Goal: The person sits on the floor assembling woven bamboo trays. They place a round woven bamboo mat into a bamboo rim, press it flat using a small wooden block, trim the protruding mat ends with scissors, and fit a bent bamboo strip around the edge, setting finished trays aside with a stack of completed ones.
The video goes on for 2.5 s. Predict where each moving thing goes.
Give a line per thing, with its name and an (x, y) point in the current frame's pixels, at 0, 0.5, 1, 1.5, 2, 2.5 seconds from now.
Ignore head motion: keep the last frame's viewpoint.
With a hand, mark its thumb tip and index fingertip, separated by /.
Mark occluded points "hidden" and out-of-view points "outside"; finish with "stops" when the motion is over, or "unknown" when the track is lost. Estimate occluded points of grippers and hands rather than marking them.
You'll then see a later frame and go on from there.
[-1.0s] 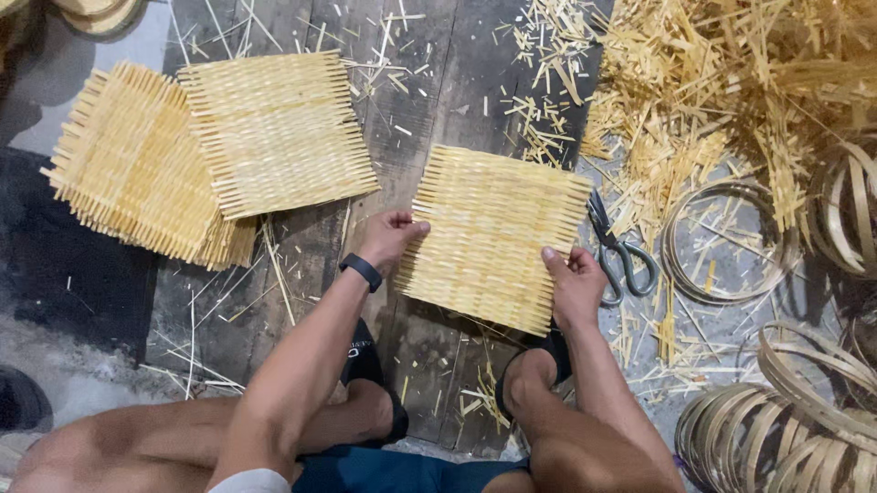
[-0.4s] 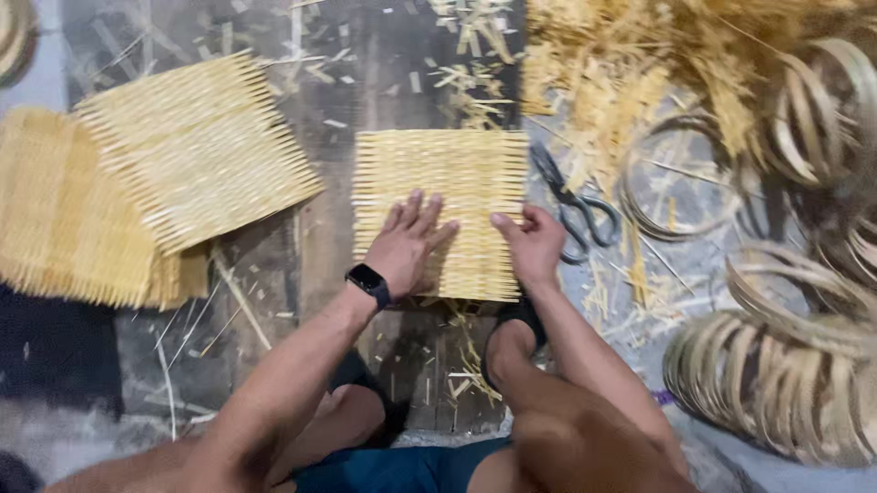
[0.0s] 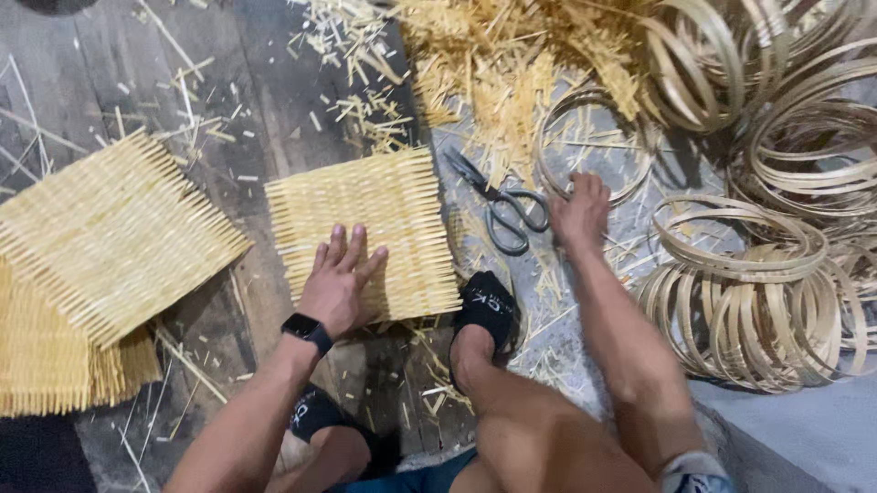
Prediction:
bent bamboo strip hoop: (595, 148) (607, 195) (625, 231) (691, 223) (442, 288) (424, 344)
left hand: (367, 307)/(384, 249) (373, 316)/(384, 247) (394, 273)/(373, 221) (428, 237)/(433, 235) (323, 241)/(368, 223) (287, 174)/(341, 254)
right hand: (554, 194)/(568, 178) (590, 245)/(592, 239) (629, 260)/(631, 250) (841, 240)/(800, 239) (473, 233)/(488, 163) (315, 282)/(314, 277)

